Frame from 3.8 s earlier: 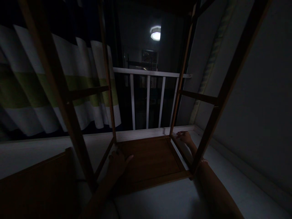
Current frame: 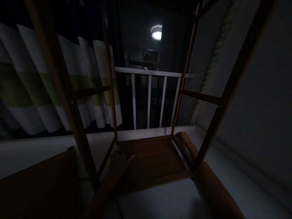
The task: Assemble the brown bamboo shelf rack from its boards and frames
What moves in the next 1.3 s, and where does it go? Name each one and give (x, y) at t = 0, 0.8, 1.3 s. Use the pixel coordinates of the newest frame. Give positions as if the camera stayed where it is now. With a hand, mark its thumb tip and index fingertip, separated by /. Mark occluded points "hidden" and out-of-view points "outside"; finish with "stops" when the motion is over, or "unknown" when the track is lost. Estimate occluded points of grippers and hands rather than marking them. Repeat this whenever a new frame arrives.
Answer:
right hand: (179, 137)/(175, 137) (182, 136)/(179, 138) (196, 144)/(195, 142)

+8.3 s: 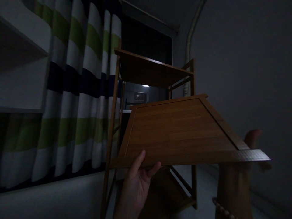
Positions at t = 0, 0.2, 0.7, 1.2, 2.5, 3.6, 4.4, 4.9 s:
brown bamboo shelf board: (176, 131) (170, 132) (170, 130) (162, 135) (156, 139) (156, 135) (151, 134) (149, 133)
small black hex key: hidden hidden hidden hidden (211, 152) (197, 149) (189, 147) (185, 143)
left hand: (145, 155)/(136, 144) (147, 154)/(136, 143) (144, 150)/(134, 141) (147, 160)/(126, 139) (148, 156)/(137, 141) (143, 149)/(142, 150) (146, 147)/(148, 147) (143, 143)/(144, 142)
right hand: (261, 131)/(223, 124) (268, 147)/(229, 129) unknown

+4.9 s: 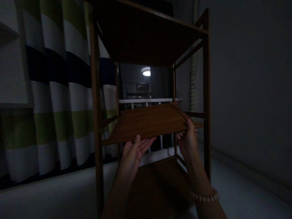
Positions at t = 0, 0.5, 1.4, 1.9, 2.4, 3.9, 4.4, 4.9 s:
brown bamboo shelf board: (150, 122) (149, 122) (153, 124) (152, 127) (153, 128) (155, 124) (165, 123) (183, 117)
small black hex key: (196, 132) (196, 131) (205, 130) (202, 129) (205, 129) (203, 130) (218, 139) (263, 157)
left hand: (141, 134)/(144, 133) (140, 134)/(142, 133) (149, 138)/(153, 146) (148, 142)/(151, 148) (149, 142)/(154, 150) (144, 136)/(152, 152) unknown
right hand: (188, 119)/(186, 127) (186, 119)/(187, 127) (194, 116)/(196, 126) (190, 117)/(192, 127) (192, 117)/(195, 127) (193, 118)/(196, 129) (200, 119)/(204, 133) (227, 123)/(215, 122)

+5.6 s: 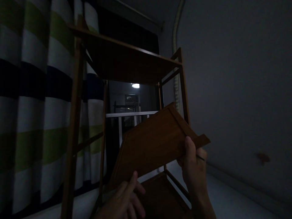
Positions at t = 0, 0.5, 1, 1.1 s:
brown bamboo shelf board: (153, 145) (154, 157) (154, 179) (155, 185)
small black hex key: (201, 158) (210, 163) (200, 157) (196, 158)
right hand: (187, 138)/(183, 147) (193, 140)/(185, 149) (182, 140)/(184, 155) (177, 142)/(185, 158)

